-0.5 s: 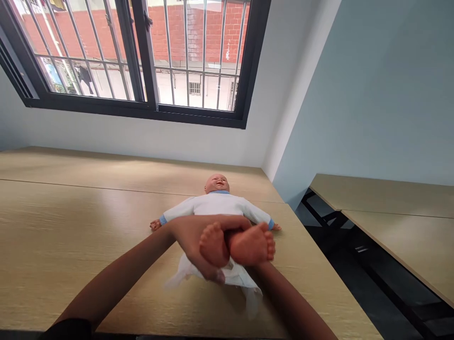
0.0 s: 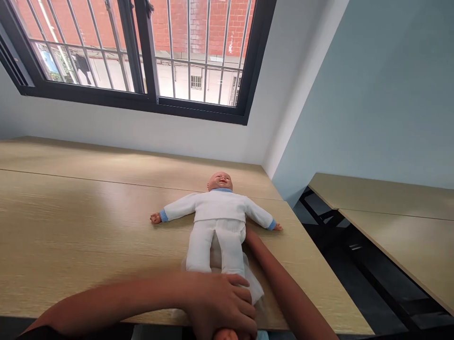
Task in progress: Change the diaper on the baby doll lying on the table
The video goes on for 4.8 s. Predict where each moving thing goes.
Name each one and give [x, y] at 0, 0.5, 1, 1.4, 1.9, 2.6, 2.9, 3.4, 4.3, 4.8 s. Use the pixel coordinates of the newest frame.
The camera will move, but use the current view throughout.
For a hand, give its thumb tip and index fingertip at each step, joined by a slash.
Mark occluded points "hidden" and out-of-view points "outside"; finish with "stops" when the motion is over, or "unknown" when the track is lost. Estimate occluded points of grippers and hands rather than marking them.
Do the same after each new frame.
white disposable diaper: hidden [214, 251] [214, 265] [214, 265] [206, 243] [221, 226] [221, 226] [220, 227] [217, 222] [218, 223]
left hand: outside [210, 322]/[243, 311] [192, 295]/[205, 273] [175, 301]/[188, 280] [179, 301]/[190, 272] [191, 324]/[201, 294] [192, 327]/[204, 295] [151, 300]/[186, 264] [228, 242]/[241, 237] [231, 241]/[244, 235]

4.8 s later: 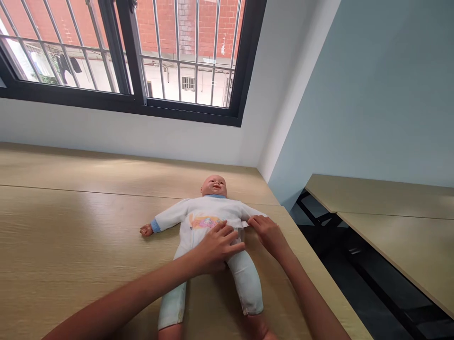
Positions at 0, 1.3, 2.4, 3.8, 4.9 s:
white disposable diaper: [211, 236] [211, 243] [209, 239] [200, 228] [200, 228]
left hand: [225, 258]/[240, 249] [226, 248]/[231, 230] [192, 213]/[191, 218] [202, 265]/[191, 261] [206, 256]/[200, 257]
right hand: [257, 225]/[250, 228] [244, 218]/[236, 220] [231, 217]/[228, 217] [200, 251]/[220, 294] [206, 242]/[217, 297]

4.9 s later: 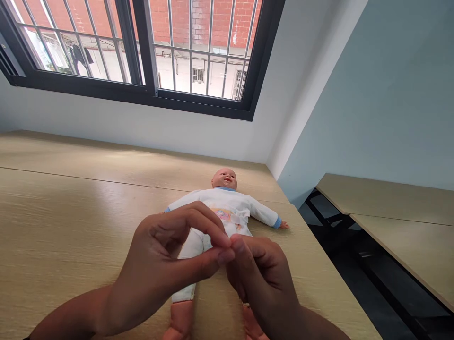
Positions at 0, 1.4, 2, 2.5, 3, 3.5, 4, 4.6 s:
left hand: [232, 252]/[228, 252] [231, 249]/[222, 253] [227, 248]/[218, 253] [241, 260]/[222, 244] [232, 267]/[219, 256] [227, 276]/[212, 271] [230, 274]/[218, 272] [239, 272]/[238, 274]
right hand: [233, 238]/[242, 294] [238, 245]/[252, 307] [236, 243]/[261, 297] [230, 244]/[270, 296] [227, 254]/[267, 304] [229, 265]/[272, 310] [228, 257]/[270, 307] [245, 255]/[268, 316]

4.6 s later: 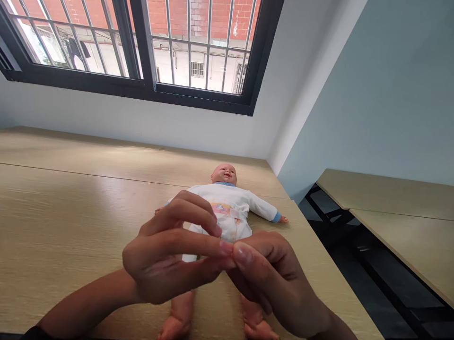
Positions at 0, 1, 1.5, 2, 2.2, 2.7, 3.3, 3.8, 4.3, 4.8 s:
white disposable diaper: [227, 224] [227, 224] [227, 224] [227, 224] [227, 224] [227, 224] [227, 224] [227, 224] [217, 232] [223, 230]
left hand: [235, 261]/[234, 263] [230, 254]/[221, 266] [226, 259]/[225, 276] [234, 263]/[225, 265] [237, 274]/[233, 247] [232, 270]/[241, 268] [245, 288]/[244, 279] [182, 217]/[180, 222] [203, 219]/[208, 210] [213, 233]/[212, 201]
right hand: [242, 245]/[264, 304] [230, 247]/[271, 298] [232, 249]/[274, 298] [232, 246]/[269, 291] [230, 259]/[272, 288] [228, 272]/[271, 299] [228, 270]/[270, 297] [227, 217]/[246, 246] [206, 258]/[206, 218] [216, 253]/[211, 219]

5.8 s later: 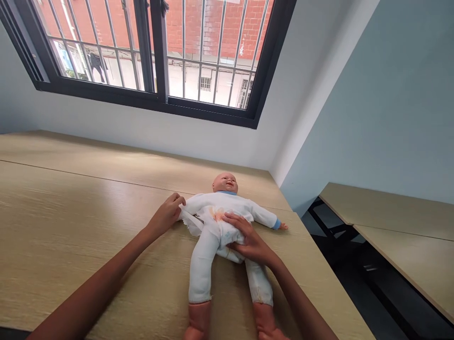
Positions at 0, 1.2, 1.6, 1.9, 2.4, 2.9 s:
left hand: [178, 209]/[185, 210] [188, 215]/[181, 219] [185, 214]/[178, 217] [185, 208]/[177, 212] [226, 218]/[219, 222] [218, 213]/[223, 217]
right hand: [226, 245]/[220, 219] [205, 229]/[198, 221] [194, 217]/[194, 223] [207, 213]/[203, 207] [205, 227]/[210, 208] [227, 212]/[226, 196]

